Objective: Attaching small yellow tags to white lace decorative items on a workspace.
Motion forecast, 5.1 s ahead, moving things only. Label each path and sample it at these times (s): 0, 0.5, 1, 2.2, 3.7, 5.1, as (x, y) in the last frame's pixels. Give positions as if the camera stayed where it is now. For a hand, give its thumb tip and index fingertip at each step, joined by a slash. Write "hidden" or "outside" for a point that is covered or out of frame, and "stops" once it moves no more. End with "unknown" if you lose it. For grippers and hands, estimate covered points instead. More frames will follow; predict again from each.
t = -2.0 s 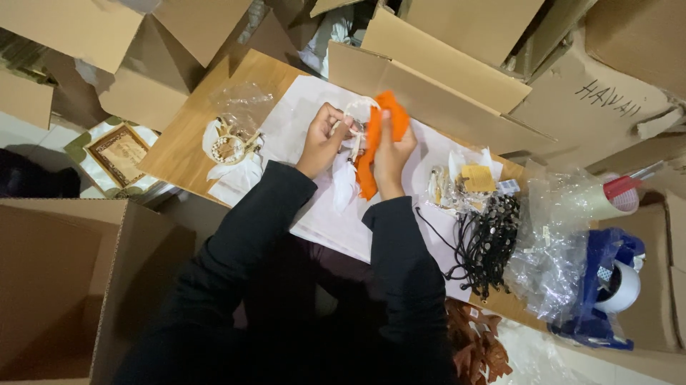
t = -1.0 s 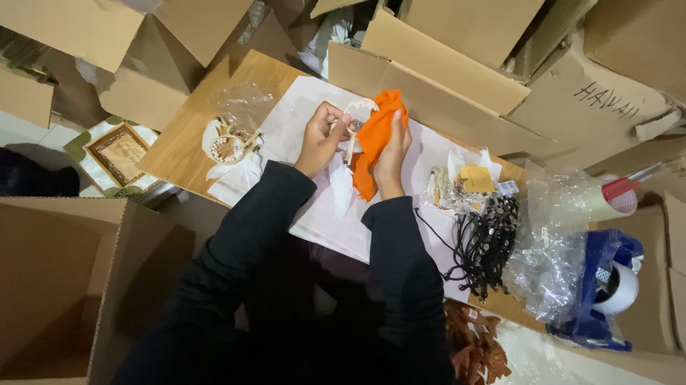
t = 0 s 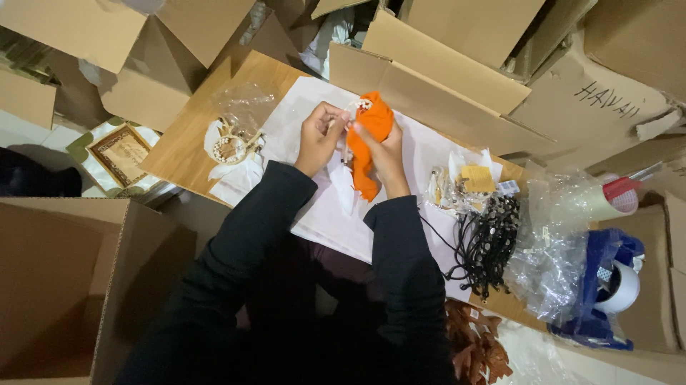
white lace dreamcatcher with feathers: (356, 111) (357, 118) (357, 121) (346, 125) (346, 128) (355, 124)
left hand: (347, 115)/(346, 114) (343, 113)/(345, 110) (356, 122)/(355, 119) (353, 119)/(353, 119) (350, 121)/(357, 127) (351, 120)/(349, 118)
right hand: (350, 126)/(365, 111) (381, 111)/(385, 110) (372, 117)/(374, 115) (366, 118)/(365, 129) (366, 122)/(362, 126) (376, 114)/(380, 108)

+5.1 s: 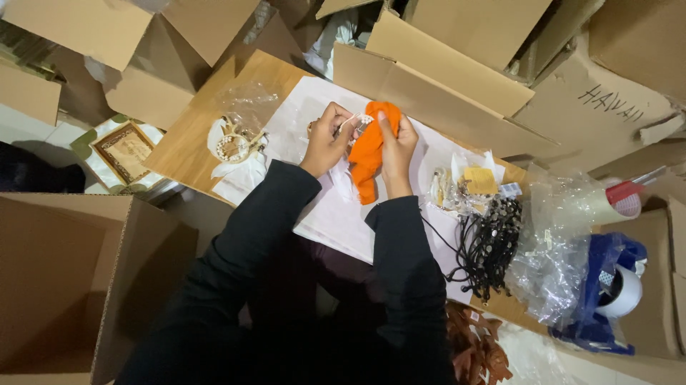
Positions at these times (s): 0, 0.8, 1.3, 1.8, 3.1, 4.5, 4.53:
right hand: (380, 115)/(384, 109) (376, 115)/(387, 104) (409, 115)/(412, 108) (398, 110)/(393, 102) (383, 116)/(381, 103) (370, 119)/(372, 95) (373, 119)/(375, 95)

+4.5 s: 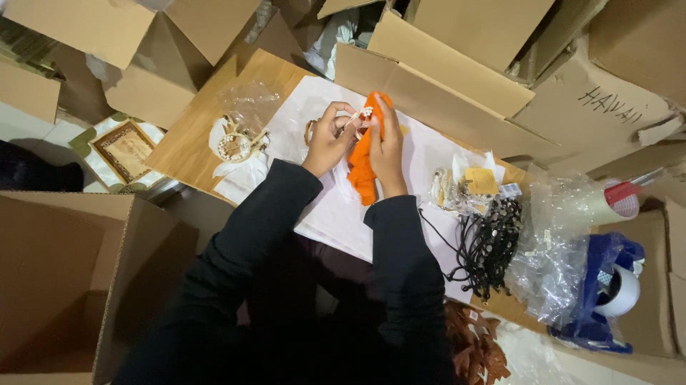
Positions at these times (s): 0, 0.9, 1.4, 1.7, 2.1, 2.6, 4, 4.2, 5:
left hand: (358, 122)/(356, 113) (352, 119)/(349, 110) (352, 118)/(349, 109) (354, 120)/(352, 110) (346, 111)/(341, 102) (346, 113)/(341, 107) stops
right hand: (375, 120)/(377, 97) (370, 120)/(381, 96) (396, 116)/(399, 95) (373, 119)/(372, 97) (397, 118)/(392, 98) (374, 118)/(382, 101) (379, 122)/(384, 108) (387, 118)/(384, 108) (378, 127)/(380, 104)

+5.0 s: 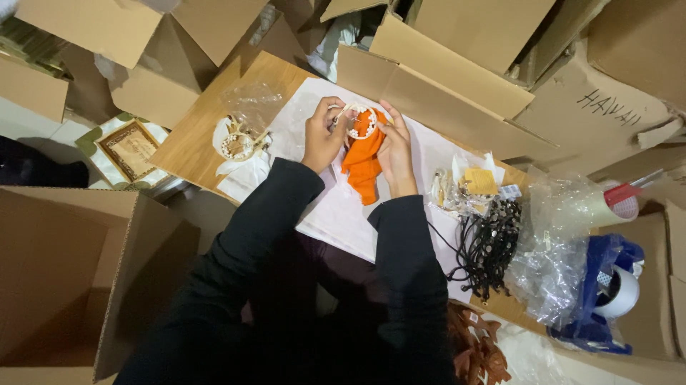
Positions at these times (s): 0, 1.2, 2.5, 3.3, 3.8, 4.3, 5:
left hand: (347, 113)/(342, 106) (343, 107)/(338, 98) (352, 118)/(364, 117) (351, 111)/(362, 122) (350, 112)/(357, 124) stops
right hand: (379, 126)/(381, 104) (392, 120)/(390, 107) (373, 130)/(377, 114) (378, 125)/(378, 103) (360, 132)/(361, 117) (366, 125)/(361, 114) (386, 122)/(376, 129)

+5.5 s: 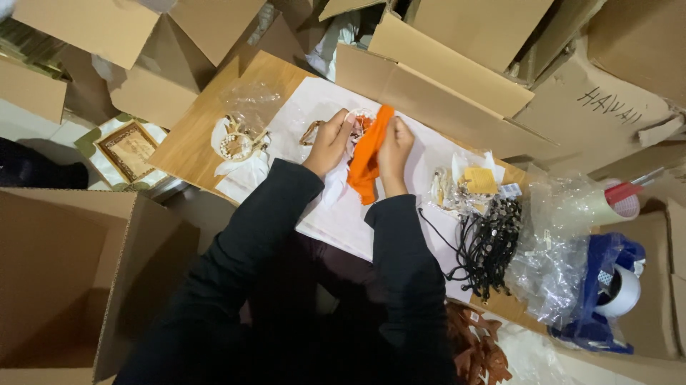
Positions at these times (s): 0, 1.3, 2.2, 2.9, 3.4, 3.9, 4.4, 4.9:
white lace dreamcatcher with feathers: (358, 124) (340, 117) (313, 109) (345, 122) (355, 124) (355, 124) (353, 136) (352, 138)
orange cloth: (368, 153) (355, 148) (396, 157) (415, 154) stops
yellow tag with brown string: (395, 125) (395, 125) (395, 125) (382, 117) (378, 128) (369, 123) stops
left hand: (352, 116)/(357, 129) (336, 106)/(343, 111) (292, 103)/(304, 108) (341, 108)/(342, 116) (345, 110)/(349, 117) (347, 112)/(353, 115) (353, 116)/(364, 117) (359, 122)/(360, 111)
right hand: (392, 120)/(384, 131) (361, 120)/(362, 118) (436, 116)/(435, 117) (376, 123)/(382, 123) (386, 112)/(389, 119) (369, 118)/(369, 114) (361, 121)/(361, 119) (364, 121)/(365, 119)

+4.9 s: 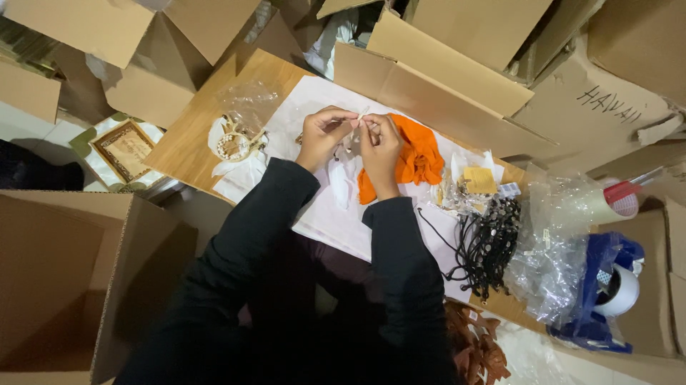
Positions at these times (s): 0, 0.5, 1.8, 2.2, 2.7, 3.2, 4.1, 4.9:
white lace dreamcatcher with feathers: (350, 139) (349, 141) (353, 141) (353, 138) (357, 147) (354, 149) (350, 149) (347, 174)
yellow tag with brown string: (362, 125) (363, 126) (361, 115) (361, 113) (365, 114) (359, 119) (348, 115) (340, 110)
left hand: (358, 124)/(359, 113) (353, 119)/(346, 100) (358, 122)/(339, 92) (358, 123)/(338, 86) (359, 127)/(347, 88) (355, 123)/(351, 101) (345, 110)/(327, 114) (328, 101)/(310, 116)
right hand: (363, 122)/(364, 121) (371, 121)/(377, 112) (364, 120)/(368, 116) (367, 118)/(363, 118) (367, 121)/(370, 118) (360, 120)/(360, 120) (352, 133)/(344, 118) (354, 123)/(347, 132)

